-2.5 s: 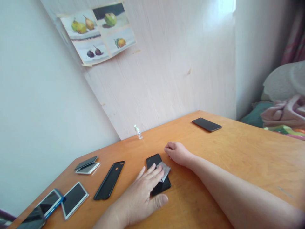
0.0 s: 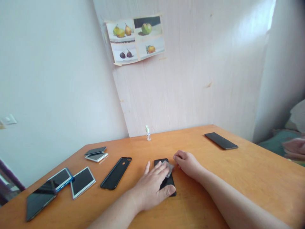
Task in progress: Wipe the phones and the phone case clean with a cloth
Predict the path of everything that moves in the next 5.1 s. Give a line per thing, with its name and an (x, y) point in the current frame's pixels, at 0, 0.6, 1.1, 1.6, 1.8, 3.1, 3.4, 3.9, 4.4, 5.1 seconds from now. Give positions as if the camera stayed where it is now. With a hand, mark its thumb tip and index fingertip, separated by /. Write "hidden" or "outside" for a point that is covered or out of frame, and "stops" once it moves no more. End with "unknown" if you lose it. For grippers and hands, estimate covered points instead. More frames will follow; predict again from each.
small grey cleaning cloth: (168, 169) (166, 164) (170, 182) (168, 172) (167, 191) (162, 161) (161, 191) (160, 160) (161, 192) (164, 176)
left hand: (174, 188)/(171, 166) (178, 179)/(171, 162) (182, 212)/(175, 179) (182, 194)/(173, 169) outside/(173, 187) (174, 175)/(162, 160) outside/(163, 189) (172, 170)/(162, 158) outside/(164, 191) (179, 207)/(168, 175)

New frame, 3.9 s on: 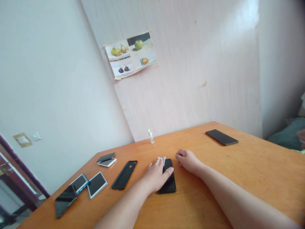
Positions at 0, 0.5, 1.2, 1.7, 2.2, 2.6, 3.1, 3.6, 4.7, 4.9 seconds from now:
small grey cleaning cloth: (163, 161) (164, 189) (166, 175) (169, 163) (174, 186) (175, 168) (169, 161) (171, 160) (161, 174) (165, 166)
left hand: (173, 169)/(165, 159) (175, 226)/(167, 188) (179, 200)/(170, 174) (182, 177)/(173, 162) (185, 227)/(177, 185) (186, 183)/(178, 166) (175, 187)/(162, 168) (170, 194)/(166, 170) (167, 192)/(158, 178) (168, 193)/(156, 176)
right hand: (176, 156)/(177, 160) (177, 157)/(177, 160) (177, 157)/(177, 160) (177, 156)/(176, 159) (177, 156)/(177, 159) (177, 156)/(176, 159) (177, 156)/(175, 158) (175, 162)/(174, 163) (165, 182)/(159, 177) (170, 174)/(167, 169)

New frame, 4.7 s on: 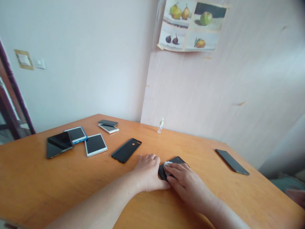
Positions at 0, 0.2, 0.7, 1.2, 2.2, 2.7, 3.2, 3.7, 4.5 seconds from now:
small grey cleaning cloth: (167, 167) (171, 161) (169, 166) (173, 165) (175, 165) (171, 159) (172, 166) stops
left hand: (170, 187)/(160, 168) (171, 188)/(159, 166) (170, 190)/(159, 166) (168, 166)/(170, 164) (170, 164)/(170, 166) (167, 161)/(168, 162) (165, 164)/(167, 164) (169, 162)/(168, 159) (176, 171)/(174, 168)
right hand: (171, 176)/(164, 168) (176, 170)/(171, 163) (173, 173)/(168, 170) (177, 165)/(175, 167) (179, 162)/(174, 158) (179, 162)/(175, 158) (180, 163)/(179, 169) (177, 167)/(174, 167) (179, 165)/(177, 169)

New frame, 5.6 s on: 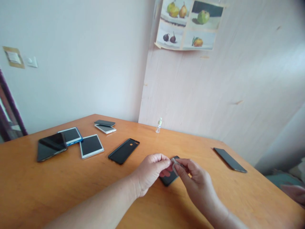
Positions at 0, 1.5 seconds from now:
small grey cleaning cloth: (174, 165) (166, 170)
left hand: (171, 162)/(171, 167) (166, 182)/(165, 161)
right hand: (177, 167)/(174, 164) (172, 177)/(165, 170)

